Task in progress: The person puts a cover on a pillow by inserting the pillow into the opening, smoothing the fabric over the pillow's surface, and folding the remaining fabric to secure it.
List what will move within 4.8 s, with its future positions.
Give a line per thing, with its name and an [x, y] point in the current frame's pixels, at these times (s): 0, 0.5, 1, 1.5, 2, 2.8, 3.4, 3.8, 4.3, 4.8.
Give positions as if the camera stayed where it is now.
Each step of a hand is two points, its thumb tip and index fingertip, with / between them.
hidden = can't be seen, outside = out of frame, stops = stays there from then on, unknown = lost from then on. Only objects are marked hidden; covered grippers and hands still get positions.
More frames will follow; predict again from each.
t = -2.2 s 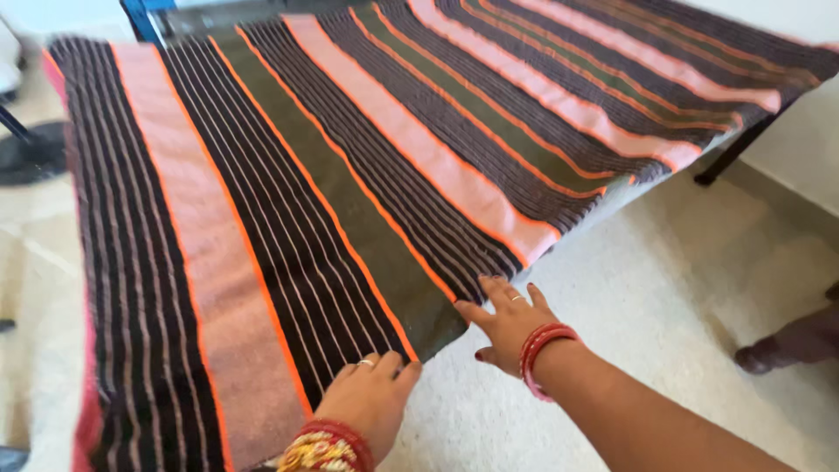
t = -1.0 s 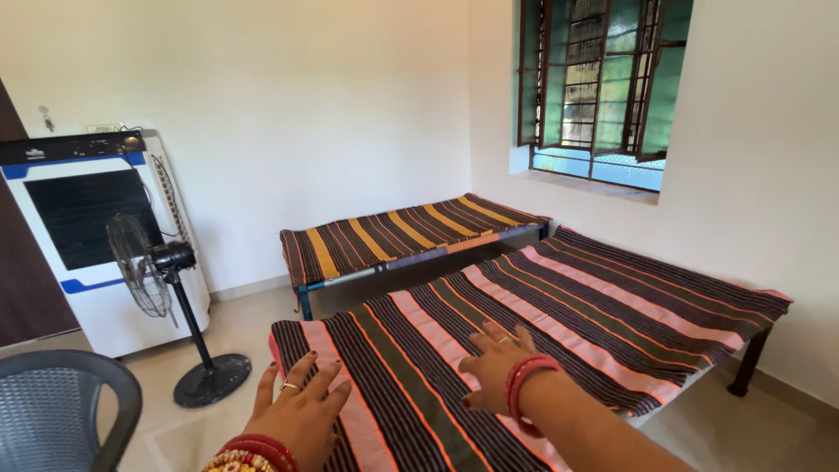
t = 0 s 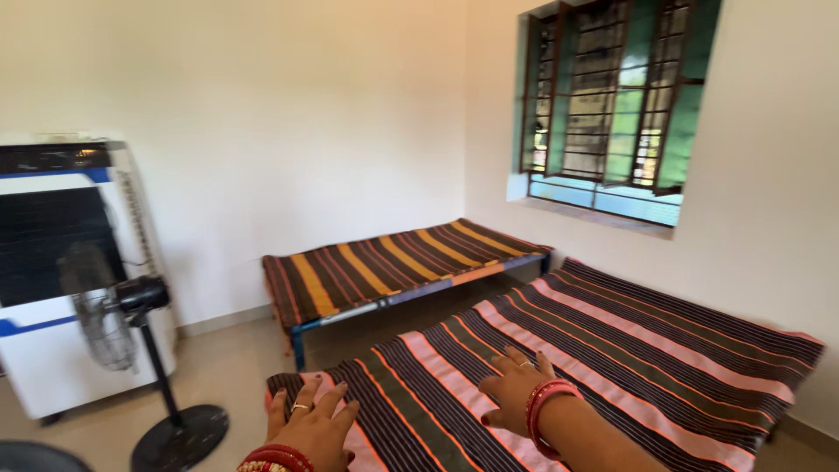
cot with pink-striped blanket: [551, 367] [551, 367] [551, 367] [551, 367] [551, 367] [551, 367] [531, 460] [529, 452] [540, 428] [540, 428]
left hand: [344, 464]/[351, 405] [403, 464]/[414, 426] outside outside outside outside outside outside outside outside
right hand: [486, 425]/[486, 396] outside/[529, 465] outside outside outside outside outside outside outside outside

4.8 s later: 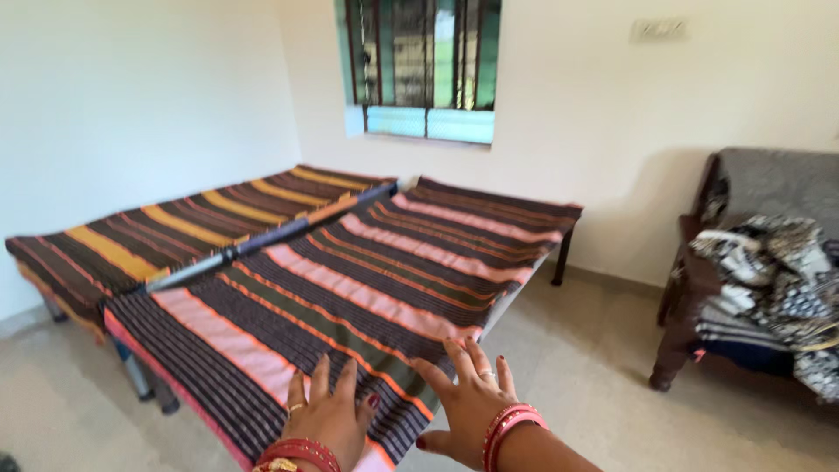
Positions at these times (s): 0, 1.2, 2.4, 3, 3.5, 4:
left hand: [371, 404]/[349, 362] [493, 240]/[470, 187] [519, 141]/[504, 116] [533, 129]/[520, 116] [525, 130]/[512, 123] [487, 154]/[469, 147]
right hand: [418, 449]/[419, 361] [605, 280]/[589, 206] [568, 148]/[562, 124] [568, 124]/[562, 114] [545, 132]/[538, 126] [506, 150]/[496, 146]

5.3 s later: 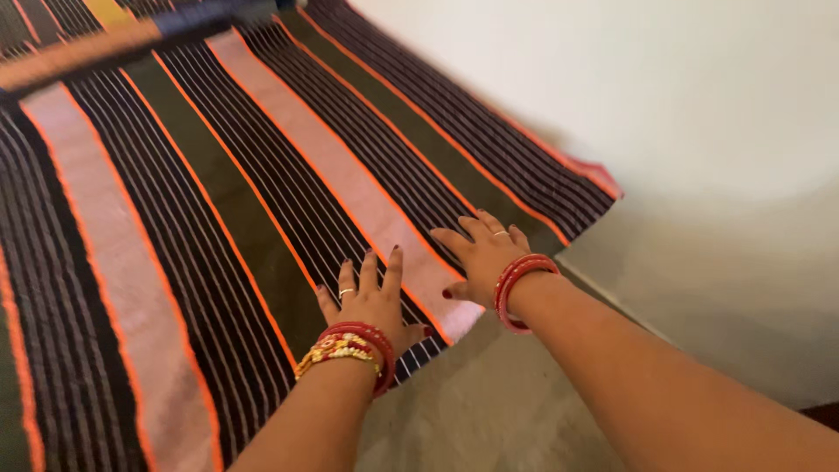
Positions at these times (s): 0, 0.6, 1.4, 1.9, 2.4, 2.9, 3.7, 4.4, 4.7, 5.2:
cot with pink-striped blanket: [131, 262] [131, 262] [289, 255] [276, 214] [240, 172] [145, 169] [23, 204] stops
left hand: [427, 340]/[395, 251] [434, 341]/[412, 276] [425, 345]/[408, 290] [431, 315]/[416, 273] [429, 278]/[415, 251] [407, 298]/[385, 244] [334, 329]/[313, 277] unknown
right hand: [447, 295]/[439, 230] [437, 330]/[423, 282] [442, 327]/[432, 284] [450, 300]/[445, 253] [448, 268]/[445, 219] [478, 253]/[460, 202] [371, 402]/[332, 336] unknown

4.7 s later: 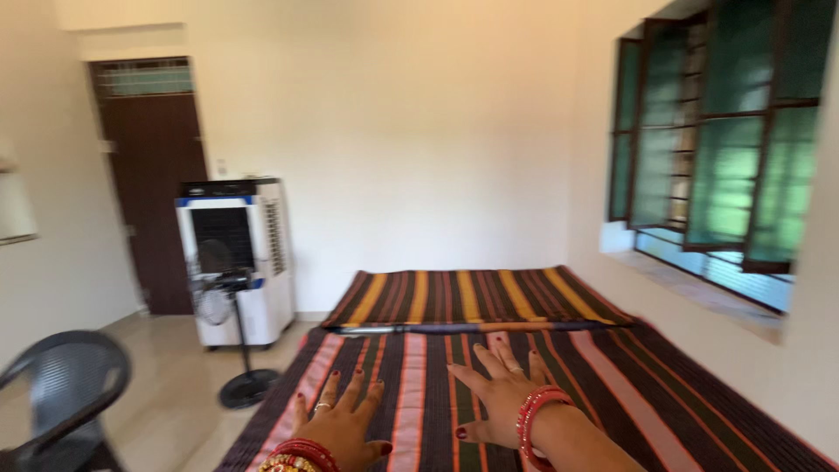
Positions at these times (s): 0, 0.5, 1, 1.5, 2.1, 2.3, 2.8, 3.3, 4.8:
left hand: [388, 451]/[378, 384] [223, 433]/[207, 369] outside outside outside outside outside outside outside
right hand: [463, 443]/[456, 369] [306, 410]/[299, 352] outside/[58, 417] outside outside outside outside outside outside

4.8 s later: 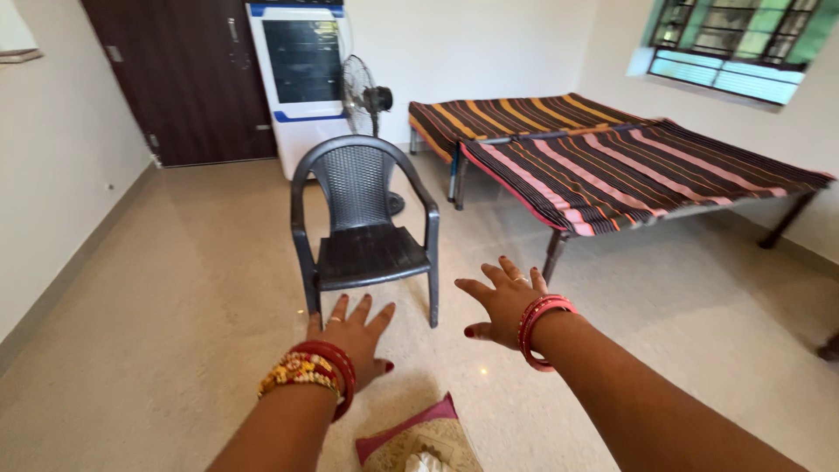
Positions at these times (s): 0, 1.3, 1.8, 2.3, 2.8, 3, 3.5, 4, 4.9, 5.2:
pillow in magenta and gold cover: [419, 448] [419, 448] [419, 448] outside outside outside outside outside outside outside
white cloth with green border: [425, 464] [425, 464] [425, 464] outside outside outside outside outside hidden hidden
left hand: [391, 366]/[390, 305] outside outside outside outside outside outside outside outside/[497, 431] outside/[568, 382]
right hand: [466, 337]/[459, 281] outside outside outside outside outside outside outside outside [635, 450]/[650, 409]

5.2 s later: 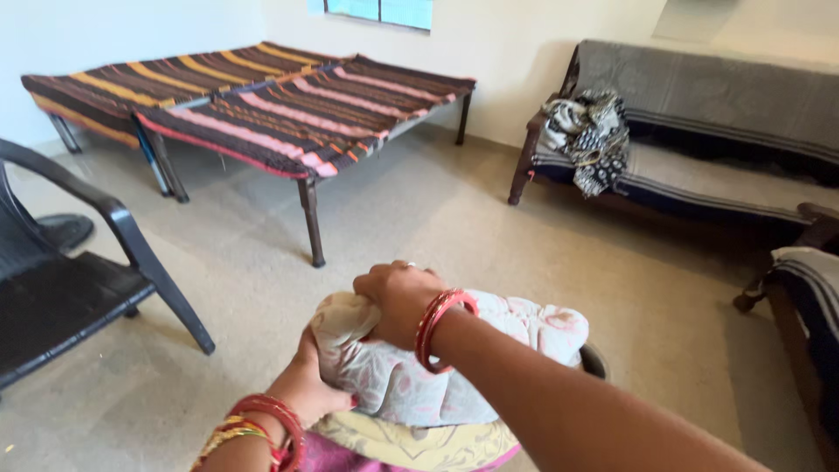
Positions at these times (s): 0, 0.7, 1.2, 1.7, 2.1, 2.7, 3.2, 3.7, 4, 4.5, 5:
pillow in magenta and gold cover: [426, 413] [357, 306] [325, 225] [332, 152] [327, 116] [307, 105] [310, 122] [311, 126] [295, 128] [263, 127] [240, 130]
left hand: [348, 395]/[320, 321] [297, 185]/[263, 168] [280, 99]/[253, 79] [286, 34]/[265, 22] outside [270, 22]/[260, 4] [268, 47]/[276, 39] [310, 53]/[313, 39] [300, 55]/[293, 42] [287, 38]/[282, 28] [239, 37]/[225, 26]
right hand: [362, 342]/[364, 303] [306, 168]/[300, 133] [294, 96]/[287, 59] [301, 42]/[304, 10] [303, 3]/outside [284, 15]/[286, 7] [288, 45]/[291, 31] [311, 58]/[311, 49] [320, 54]/[330, 31] [290, 57]/[287, 49] [273, 57]/[263, 55]

